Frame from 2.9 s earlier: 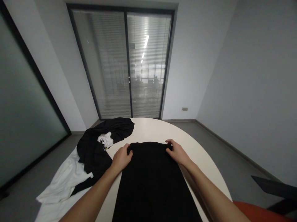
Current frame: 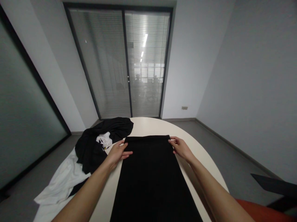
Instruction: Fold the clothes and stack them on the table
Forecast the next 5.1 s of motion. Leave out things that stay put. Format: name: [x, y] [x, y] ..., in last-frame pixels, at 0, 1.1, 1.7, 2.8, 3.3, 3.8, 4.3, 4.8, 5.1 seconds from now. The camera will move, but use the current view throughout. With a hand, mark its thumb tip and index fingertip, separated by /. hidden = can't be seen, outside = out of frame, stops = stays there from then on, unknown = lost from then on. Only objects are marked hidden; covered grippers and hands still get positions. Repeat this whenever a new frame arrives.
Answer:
plain black garment: [151, 179] [151, 179] [151, 176] [151, 160] [151, 164] [151, 168] stops
left hand: [130, 142]/[127, 140] [130, 152]/[129, 147] [130, 146]/[130, 143] [130, 141]/[130, 135] [125, 148]/[129, 141] [122, 170]/[122, 163] [118, 174]/[123, 171] [124, 153]/[126, 145] [127, 153]/[130, 149]
right hand: [168, 140]/[167, 140] [167, 146]/[170, 145] [170, 141]/[171, 138] [174, 138]/[171, 132] [176, 150]/[168, 140] [182, 167]/[178, 164] [184, 180]/[176, 175] [179, 156]/[173, 149] [172, 153]/[169, 150]

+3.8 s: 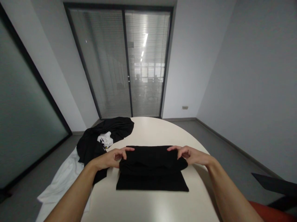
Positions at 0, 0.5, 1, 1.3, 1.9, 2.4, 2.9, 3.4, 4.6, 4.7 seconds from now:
plain black garment: [152, 167] [152, 168] [152, 169] [151, 169] [152, 165] [153, 161] [152, 160] [154, 157] [150, 158] [150, 158]
left hand: [124, 169]/[123, 162] [119, 173]/[125, 170] [125, 152]/[127, 145] [128, 153]/[130, 149] [130, 148]/[130, 145] [130, 145]/[130, 143] [131, 142]/[129, 140] [141, 153]/[141, 140] [137, 149]/[139, 143] [136, 147]/[138, 143]
right hand: [183, 166]/[179, 163] [185, 179]/[176, 174] [179, 155]/[174, 148] [172, 153]/[169, 150] [170, 148]/[167, 145] [170, 142]/[167, 141] [170, 142]/[168, 138] [168, 140]/[167, 137] [172, 175]/[162, 157] [175, 173]/[167, 159]

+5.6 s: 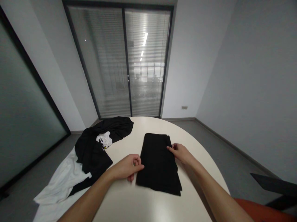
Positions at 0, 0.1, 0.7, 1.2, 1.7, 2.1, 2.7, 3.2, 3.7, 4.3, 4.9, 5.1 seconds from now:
plain black garment: [159, 163] [159, 163] [161, 159] [163, 151] [163, 150] [163, 150] [164, 150] [165, 150] [175, 142] [182, 134] stops
left hand: [144, 163]/[141, 165] [145, 161]/[143, 161] [147, 187]/[152, 157] [146, 163]/[147, 153] [147, 161]/[147, 152] [146, 162]/[147, 153] [146, 163]/[153, 157] [148, 165]/[155, 158] [145, 160]/[149, 152] [145, 160]/[148, 154] stops
right hand: [167, 147]/[171, 152] [166, 145]/[171, 151] [166, 142]/[169, 145] [164, 147]/[165, 141] [157, 156]/[155, 155] [158, 161]/[156, 156] [159, 160]/[163, 162] [172, 143]/[177, 149] [179, 132]/[181, 134] [174, 130]/[177, 125] [172, 134]/[171, 127] [171, 135]/[173, 127]

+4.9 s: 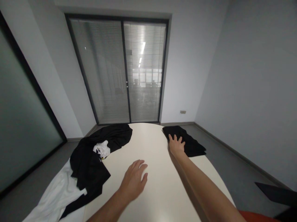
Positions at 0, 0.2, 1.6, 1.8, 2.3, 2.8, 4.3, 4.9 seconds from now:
black Nike T-shirt: [90, 154] [90, 154] [134, 159] [138, 159] [140, 162] [142, 163] [140, 167] [139, 165]
left hand: [144, 173]/[148, 167] [144, 174]/[148, 166] [146, 182]/[154, 180] [148, 189]/[158, 184] [149, 189]/[155, 177] [141, 170]/[141, 166] [123, 160]/[117, 143] [123, 154]/[122, 149]
right hand: [171, 142]/[170, 135] [170, 143]/[173, 135] [160, 158]/[156, 149] [156, 169]/[147, 159] [156, 163]/[151, 155] [167, 154]/[168, 156] [160, 171]/[155, 158] [168, 158]/[163, 152]

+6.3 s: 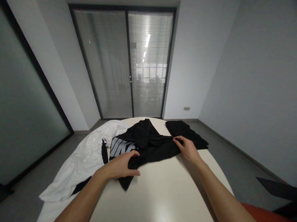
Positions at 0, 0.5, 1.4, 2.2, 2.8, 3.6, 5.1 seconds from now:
black Nike T-shirt: [146, 148] [148, 150] [149, 146] [149, 143] [151, 166] [153, 171] [152, 175]
left hand: [138, 174]/[140, 156] [129, 189]/[140, 172] [135, 154]/[137, 150] [111, 133]/[112, 135] [137, 158]/[137, 154] outside/[167, 213] [142, 146]/[138, 138]
right hand: [174, 140]/[172, 140] [186, 136]/[185, 136] [184, 137]/[182, 136] [193, 131]/[193, 130] [169, 159]/[164, 157] [177, 172]/[168, 149] [157, 152]/[156, 149]

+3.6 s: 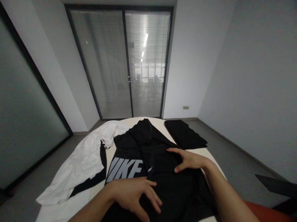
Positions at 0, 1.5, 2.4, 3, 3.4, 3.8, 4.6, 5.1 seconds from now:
left hand: outside/[166, 215] [141, 146]/[137, 138] [141, 152]/[137, 142] [135, 148]/[133, 142] [141, 149]/[138, 142] [148, 157]/[142, 146] [128, 147]/[125, 144] [137, 141]/[135, 141]
right hand: [176, 172]/[168, 149] [156, 152]/[155, 149] [172, 131]/[175, 127] [187, 128]/[190, 127] [179, 154]/[183, 153] [197, 164]/[199, 162] [152, 142]/[152, 137] [153, 142]/[153, 131]

